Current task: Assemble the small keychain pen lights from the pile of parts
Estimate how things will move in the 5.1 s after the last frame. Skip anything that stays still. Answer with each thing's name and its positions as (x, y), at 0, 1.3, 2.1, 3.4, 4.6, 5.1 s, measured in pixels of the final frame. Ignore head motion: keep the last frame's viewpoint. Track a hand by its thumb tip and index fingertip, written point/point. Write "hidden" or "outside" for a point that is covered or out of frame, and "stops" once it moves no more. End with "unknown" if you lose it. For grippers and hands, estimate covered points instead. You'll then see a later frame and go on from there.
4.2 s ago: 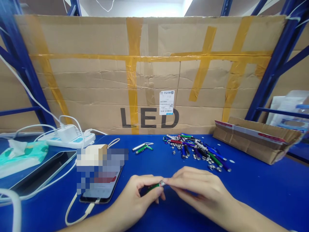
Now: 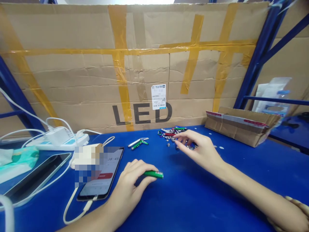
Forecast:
green pen light barrel: (154, 174) (147, 165) (152, 171) (146, 167) (147, 160) (148, 160)
silver button battery: hidden (158, 172) (159, 170) hidden (154, 175) (163, 157)
left hand: (153, 174)/(158, 174) (148, 165)/(152, 163) (151, 173)/(156, 172) (149, 167)/(152, 166) (146, 161)/(152, 159) (146, 161)/(152, 158)
right hand: (178, 141)/(174, 139) (159, 174)/(157, 172) (163, 173)/(156, 167) (167, 166)/(161, 163) (156, 177)/(153, 175) (161, 158)/(161, 163)

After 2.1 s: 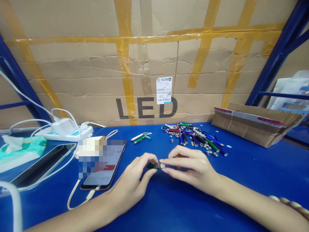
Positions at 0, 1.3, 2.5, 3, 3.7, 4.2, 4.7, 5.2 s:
green pen light barrel: (154, 166) (148, 162) (150, 154) (150, 155) (153, 163) (156, 168) (153, 164) (151, 162)
silver button battery: (162, 166) hidden (156, 170) (166, 153) (161, 164) (162, 170) hidden hidden
left hand: (153, 168)/(158, 167) (151, 162)/(155, 161) (148, 155)/(154, 154) (149, 156)/(155, 153) (152, 163)/(159, 162) (152, 167)/(163, 168) (152, 165)/(160, 163) (153, 163)/(157, 161)
right hand: (166, 169)/(159, 162) (170, 161)/(164, 159) (159, 172)/(155, 170) (165, 154)/(164, 158) (163, 164)/(162, 166) (160, 174)/(162, 171) (166, 175)/(160, 169) (171, 159)/(165, 153)

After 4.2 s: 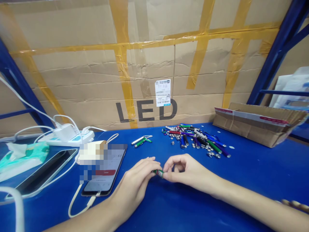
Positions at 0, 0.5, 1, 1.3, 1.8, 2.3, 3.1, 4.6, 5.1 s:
green pen light barrel: (156, 172) (153, 169) (151, 166) (150, 162) (150, 165) (151, 167) (152, 168) (154, 172) (152, 170)
silver button battery: hidden hidden hidden hidden hidden hidden (188, 146) (163, 171) (161, 170)
left hand: (152, 171)/(163, 172) (152, 169)/(160, 167) (153, 168)/(157, 165) (153, 165)/(155, 164) (154, 168)/(156, 166) (154, 169)/(156, 168) (154, 170)/(156, 168) (156, 173)/(163, 173) (155, 171)/(161, 173)
right hand: (161, 178)/(163, 176) (166, 179)/(160, 173) (171, 163)/(165, 157) (194, 145)/(189, 141) (194, 145)/(194, 144) (194, 145)/(194, 144) (190, 145)/(189, 146) (170, 173)/(169, 178) (168, 179)/(163, 176)

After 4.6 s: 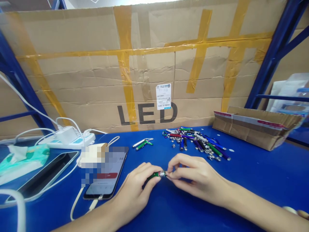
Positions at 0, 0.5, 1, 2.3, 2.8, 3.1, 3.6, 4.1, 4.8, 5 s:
green pen light barrel: (156, 175) (155, 173) (150, 170) (151, 171) (151, 171) (151, 171) (153, 174) (154, 174) (151, 172) (151, 171)
silver button battery: hidden hidden hidden hidden hidden hidden (174, 162) (164, 169) (159, 170) (159, 168)
left hand: (159, 175)/(165, 175) (158, 173)/(163, 176) (156, 170)/(158, 168) (157, 172)/(159, 169) (157, 171)/(159, 170) (157, 172)/(159, 170) (158, 173)/(161, 171) (159, 175)/(164, 174) (158, 172)/(165, 170) (157, 170)/(164, 170)
right hand: (173, 175)/(171, 181) (170, 181)/(165, 178) (177, 157)/(174, 148) (188, 154)/(181, 150) (186, 157)/(180, 150) (185, 157)/(178, 151) (177, 161)/(168, 156) (171, 171)/(162, 166) (169, 174)/(158, 169) (170, 177)/(158, 167)

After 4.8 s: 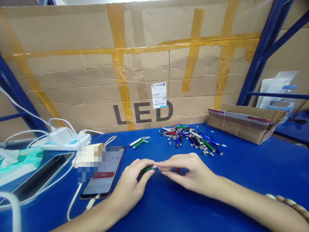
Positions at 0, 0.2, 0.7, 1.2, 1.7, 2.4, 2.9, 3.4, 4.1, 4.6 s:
silver keychain end cap: hidden hidden hidden hidden (193, 134) (166, 151) (164, 165) stops
left hand: (154, 169)/(160, 167) (154, 167)/(160, 167) (152, 169)/(154, 166) (153, 170)/(154, 166) (152, 169)/(154, 166) (154, 171)/(161, 168) stops
right hand: (165, 170)/(154, 166) (165, 173)/(153, 164) (196, 134)/(188, 136) (202, 142)/(198, 141) (198, 138)/(194, 135) (167, 152)/(163, 150) (162, 167)/(159, 164) (162, 168)/(162, 168) (163, 163)/(160, 165) (163, 164)/(161, 165)

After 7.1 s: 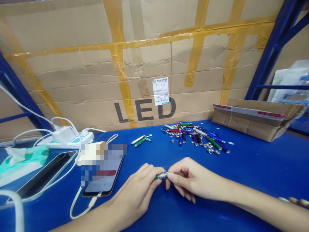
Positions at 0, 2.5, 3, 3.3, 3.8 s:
green pen light barrel: (158, 177) (143, 175) (144, 175) (144, 175) (142, 163)
left hand: (159, 179)/(165, 185) (153, 166)/(156, 175) (154, 167)/(157, 175) (153, 168)/(156, 175) (147, 161)/(151, 165)

